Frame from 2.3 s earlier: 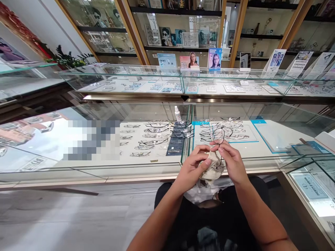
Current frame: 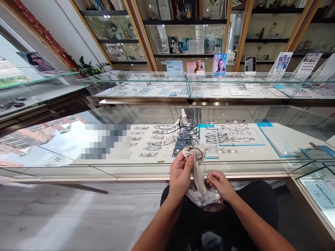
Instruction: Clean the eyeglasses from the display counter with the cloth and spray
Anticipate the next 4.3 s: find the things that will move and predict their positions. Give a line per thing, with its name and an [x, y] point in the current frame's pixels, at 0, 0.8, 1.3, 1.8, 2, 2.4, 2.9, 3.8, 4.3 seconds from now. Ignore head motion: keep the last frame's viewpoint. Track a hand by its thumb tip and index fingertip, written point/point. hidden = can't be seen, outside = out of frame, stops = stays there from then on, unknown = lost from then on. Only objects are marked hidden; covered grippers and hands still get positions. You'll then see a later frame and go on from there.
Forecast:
beige cleaning cloth: [198, 167] [197, 165] [196, 166] [194, 169] [194, 168] [196, 165] [197, 158] [205, 118] [209, 105]
round thin-rimmed eyeglasses: [195, 150] [193, 149] [192, 149] [190, 151] [190, 150] [191, 149] [198, 136] [210, 79] [211, 82]
left hand: [193, 154]/[196, 152] [193, 152]/[195, 154] [192, 152]/[195, 152] [188, 153]/[191, 152] [188, 152]/[193, 150] [191, 149]/[193, 149] [201, 139]/[196, 137] [209, 85]/[214, 92] [219, 91]/[215, 91]
right hand: [206, 174]/[208, 184] [230, 229]/[227, 230] [232, 226]/[228, 228] unknown

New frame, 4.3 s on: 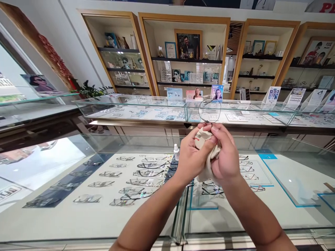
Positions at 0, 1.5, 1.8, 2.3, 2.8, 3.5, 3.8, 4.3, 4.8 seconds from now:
beige cleaning cloth: [207, 150] [193, 140] [197, 151] [194, 156] [197, 152] [201, 154] [192, 145] [192, 138] [195, 146]
round thin-rimmed eyeglasses: [209, 123] [203, 135] [204, 136] [205, 137] [205, 138] [207, 135] [200, 140] [218, 123] [205, 128]
left hand: [219, 136]/[214, 130] [188, 117]/[200, 128] [206, 135]/[203, 131] [199, 131]/[200, 131] [195, 127]/[197, 136] [204, 132]/[203, 129] [189, 119]/[192, 135] [178, 113]/[186, 115] [192, 120]/[199, 121]
right hand: [212, 126]/[208, 130] [204, 133]/[202, 141] [204, 136]/[203, 146] [203, 138]/[202, 148] [203, 140]/[204, 151] [205, 135]/[207, 146] [196, 141]/[196, 152] [220, 122]/[218, 130] [197, 134]/[196, 138]

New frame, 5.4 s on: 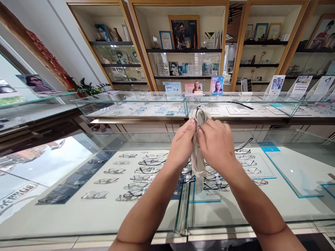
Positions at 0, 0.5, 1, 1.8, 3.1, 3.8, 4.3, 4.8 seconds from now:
beige cleaning cloth: [198, 145] [190, 145] [187, 136] [159, 134] [167, 129] [168, 129] [169, 130] [169, 135]
round thin-rimmed eyeglasses: [205, 124] [215, 124] [213, 134] [195, 116] [197, 107] [198, 108] [198, 109] [204, 119]
left hand: [196, 118]/[203, 126] [189, 115]/[195, 119] [211, 139]/[200, 109] [192, 124]/[163, 103] [188, 116]/[168, 102] [189, 116]/[170, 105] [189, 117]/[172, 108] [183, 122]/[177, 111]
right hand: [200, 127]/[198, 134] [211, 124]/[208, 136] [217, 131]/[220, 146] [217, 131]/[225, 108] [215, 117]/[222, 100] [216, 116]/[223, 101] [216, 117]/[222, 103] [222, 117]/[227, 107]

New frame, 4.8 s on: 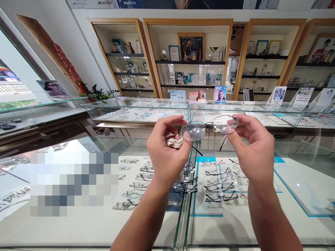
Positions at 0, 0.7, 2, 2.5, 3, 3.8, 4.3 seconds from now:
beige cleaning cloth: [175, 142] [182, 141] [171, 142] stops
round thin-rimmed eyeglasses: [209, 128] [215, 121] [207, 124] stops
left hand: [188, 130]/[184, 119] [206, 135]/[185, 119] [197, 131]/[181, 116] [200, 134]/[182, 117] [199, 133]/[184, 114] [199, 133]/[183, 118] [199, 132]/[182, 112]
right hand: [226, 126]/[231, 117] [232, 124]/[240, 117] [222, 134]/[227, 117] [220, 134]/[225, 117] [223, 135]/[231, 117] [223, 136]/[227, 120] [222, 135]/[228, 120]

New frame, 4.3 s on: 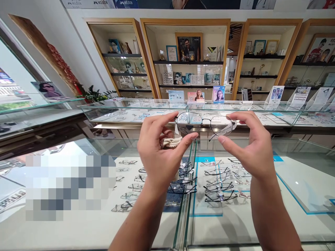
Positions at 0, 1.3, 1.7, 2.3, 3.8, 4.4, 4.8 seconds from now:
beige cleaning cloth: [171, 142] [169, 143] [173, 144] [174, 145] [190, 185] [192, 154] [185, 151]
round thin-rimmed eyeglasses: [206, 123] [201, 121] [204, 124] [206, 124] [216, 130] [219, 131] [213, 130]
left hand: [197, 132]/[180, 113] [194, 127]/[171, 112] [197, 131]/[175, 114] [198, 132]/[175, 115] [202, 130]/[203, 128] [212, 137]/[191, 125] [210, 135]/[185, 124]
right hand: [221, 135]/[226, 120] [239, 120]/[233, 113] [237, 117]/[227, 118] [236, 118]/[227, 120] [209, 139]/[208, 123] [215, 131]/[209, 124] [209, 130]/[207, 126]

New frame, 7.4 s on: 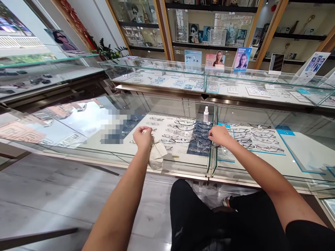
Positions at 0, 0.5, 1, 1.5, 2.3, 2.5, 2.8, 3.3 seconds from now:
beige cleaning cloth: [157, 153] [155, 153] [151, 151] [147, 148] [212, 137] [212, 139] stops
dark-framed eyeglasses: [209, 137] [221, 120] [229, 120] [228, 119] [235, 116] [232, 118] [230, 120] [229, 121]
right hand: [210, 136]/[211, 139] [222, 119]/[221, 121] [230, 121]/[226, 121] [232, 121]/[224, 119] [236, 121]/[230, 117] [234, 123]/[227, 121] [233, 123]/[226, 122] [232, 122]/[229, 124]

